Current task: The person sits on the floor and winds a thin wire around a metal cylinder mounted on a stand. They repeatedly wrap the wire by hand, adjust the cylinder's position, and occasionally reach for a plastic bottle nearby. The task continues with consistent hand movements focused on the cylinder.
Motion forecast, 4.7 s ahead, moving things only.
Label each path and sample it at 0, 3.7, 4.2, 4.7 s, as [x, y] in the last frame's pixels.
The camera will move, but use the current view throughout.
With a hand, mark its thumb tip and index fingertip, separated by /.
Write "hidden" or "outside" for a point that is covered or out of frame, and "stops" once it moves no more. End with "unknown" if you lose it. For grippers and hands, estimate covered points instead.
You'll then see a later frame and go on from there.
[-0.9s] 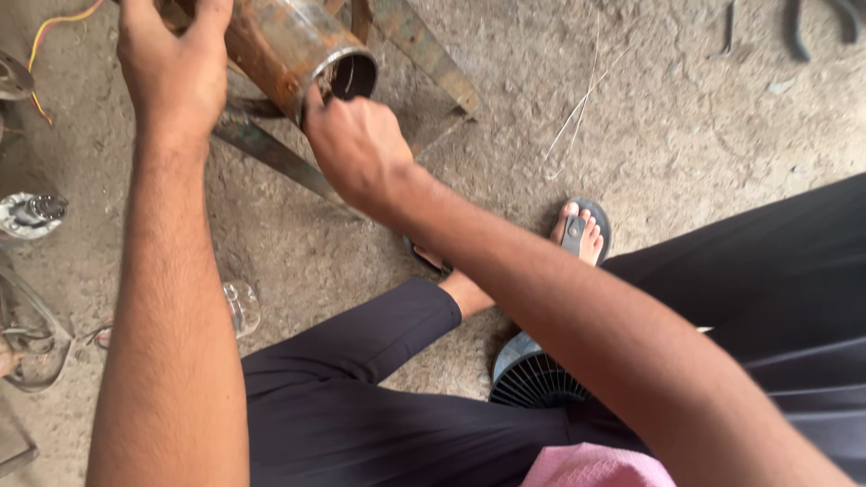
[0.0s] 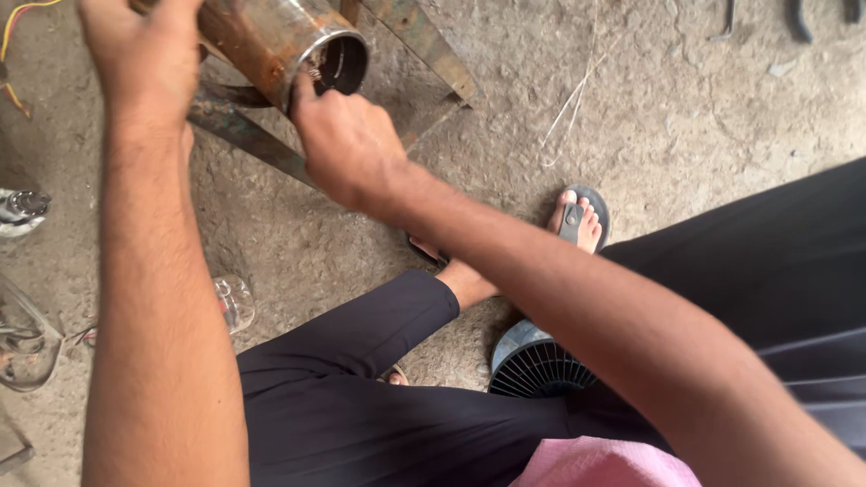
rusty steel cylinder: [268, 30] [340, 73] [351, 80] outside
right hand: [332, 138]/[313, 71] [367, 83]/[355, 57] [361, 76]/[368, 70] [376, 82]/[372, 60]

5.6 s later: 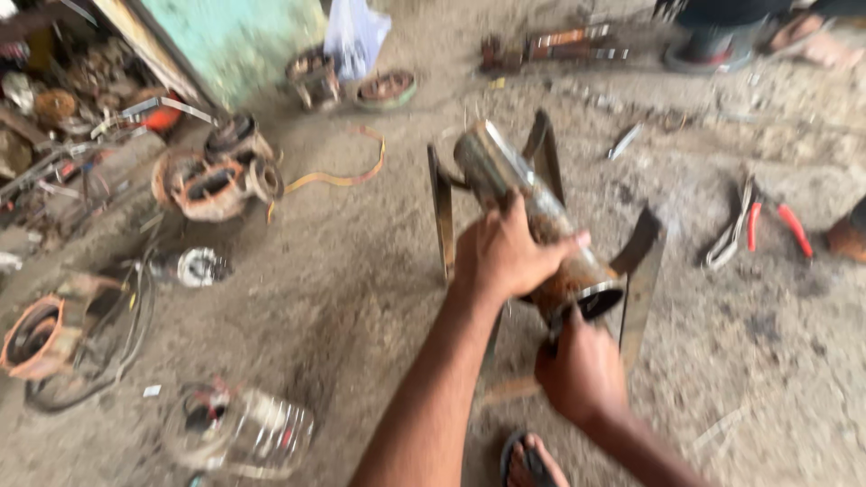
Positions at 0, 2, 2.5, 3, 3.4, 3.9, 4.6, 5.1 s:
rusty steel cylinder: [534, 216] [523, 302] [528, 289] [535, 275] [514, 227] [515, 237] [519, 232] [534, 223]
right hand: [551, 348]/[567, 319] [542, 341]/[547, 338] [496, 356]/[515, 301] [504, 354]/[537, 282] [512, 347]/[513, 318] [519, 358]/[525, 334] [544, 366]/[546, 339] [687, 214]/[679, 215]

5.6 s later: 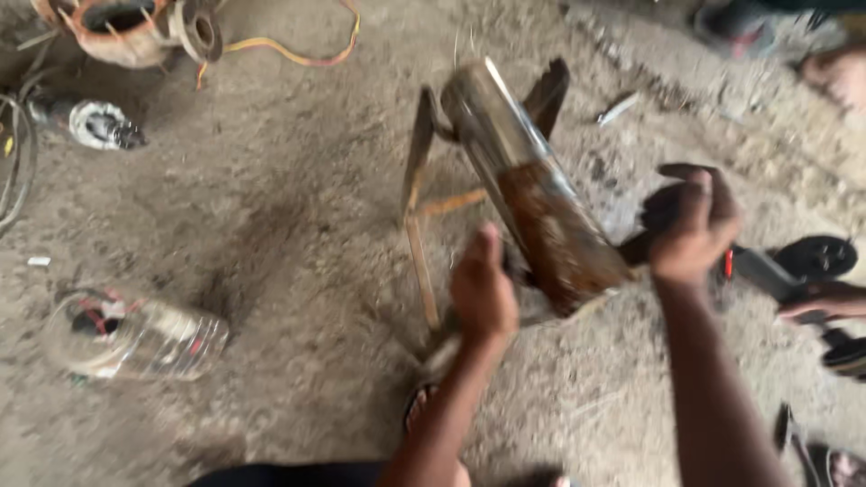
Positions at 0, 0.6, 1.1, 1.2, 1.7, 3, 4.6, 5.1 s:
rusty steel cylinder: [528, 187] [608, 195] [604, 190] [596, 208] [549, 185] [520, 166] [623, 187] [526, 203]
metal cradle stand: [501, 230] [573, 252] [568, 267] [567, 279] [543, 253] [522, 220] [590, 256] [482, 279]
left hand: [485, 233]/[507, 254] [475, 169]/[471, 174] [459, 149]/[485, 170] [443, 178]/[470, 198] [413, 217]/[418, 208] [400, 255]/[417, 239] [593, 113]/[562, 148] [491, 157]/[490, 157]
right hand: [702, 168]/[675, 162] [772, 190]/[759, 183] [641, 214]/[647, 219] [648, 222]/[651, 226] [679, 180]/[674, 186] [653, 127]/[633, 157] [640, 185]/[688, 180] unknown

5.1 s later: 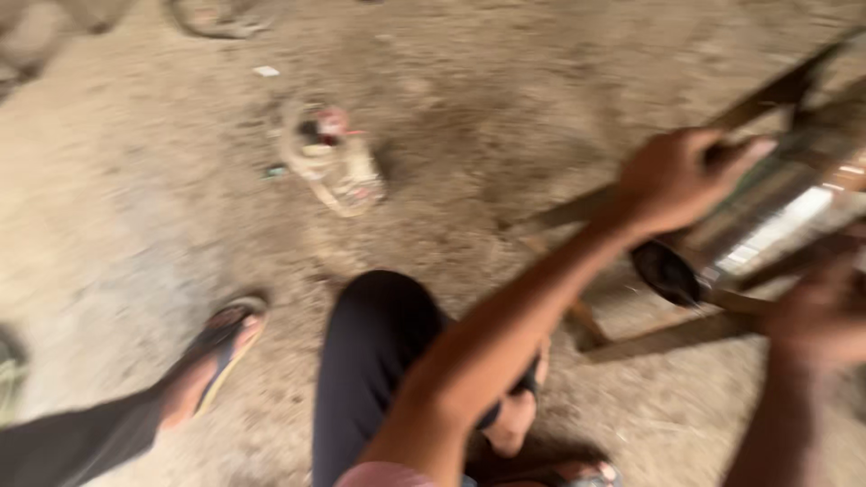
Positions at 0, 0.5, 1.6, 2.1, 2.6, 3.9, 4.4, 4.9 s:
rusty steel cylinder: [771, 210] [773, 209] [749, 208] [733, 206] hidden hidden [764, 198] [750, 223]
metal cradle stand: [704, 257] [704, 264] [705, 261] [680, 313] [633, 300] hidden [688, 245] [688, 254]
left hand: [781, 143]/[754, 145] [773, 129]/[757, 136] [727, 152]/[697, 176] unknown

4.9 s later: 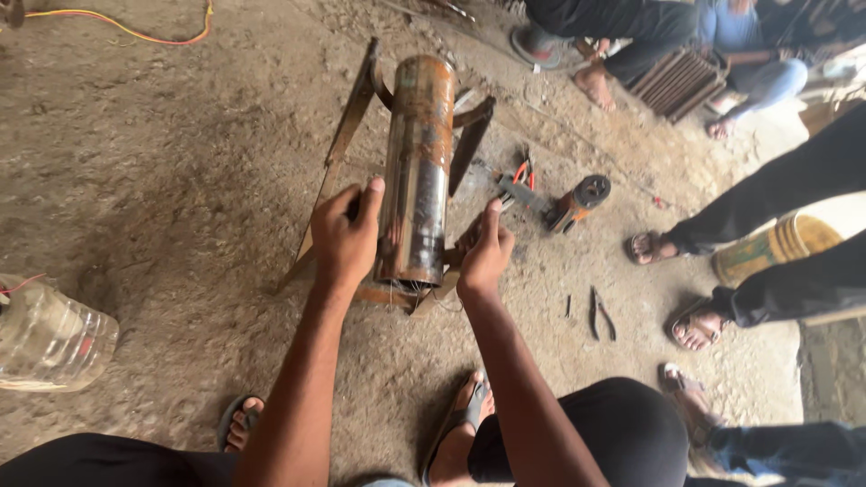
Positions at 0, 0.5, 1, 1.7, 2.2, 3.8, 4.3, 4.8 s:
rusty steel cylinder: [418, 169] [399, 151] [386, 129] [385, 130] [397, 157] [379, 139] [394, 161] [405, 178]
metal cradle stand: [399, 203] [363, 177] [361, 169] [352, 183] [370, 197] stops
thin metal wire: [413, 291] [413, 291] [413, 291] [413, 291] [401, 215] [474, 180] [440, 204] [412, 224]
left hand: [377, 181]/[365, 219] [378, 184]/[379, 214] [367, 141]/[367, 172] [367, 115]/[371, 133] [366, 114]/[362, 127] [467, 187]/[451, 191] unknown
right hand: [500, 202]/[486, 243] [499, 175]/[479, 216] [468, 130]/[465, 167] [460, 123]/[459, 126] [416, 225]/[415, 223] [498, 173]/[489, 185] [456, 182]/[448, 192] [432, 231]/[426, 239]

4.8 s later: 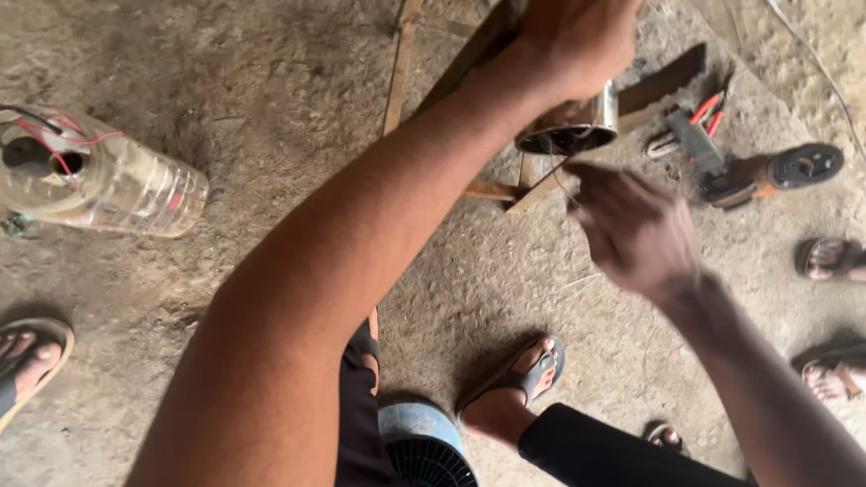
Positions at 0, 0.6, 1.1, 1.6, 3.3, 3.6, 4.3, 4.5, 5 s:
rusty steel cylinder: [568, 95] [563, 88] [561, 95] [548, 13] hidden hidden outside outside outside
thin metal wire: [560, 179] [581, 220] hidden hidden hidden hidden hidden hidden hidden
left hand: [615, 10]/[623, 7] outside/[607, 23] outside/[653, 5] [625, 93]/[630, 38] unknown
right hand: [585, 197]/[570, 204] [598, 258]/[598, 288] [780, 140]/[774, 140] [736, 64]/[754, 43] [452, 110]/[452, 99] [552, 141]/[553, 140] [550, 157]/[559, 133] stops

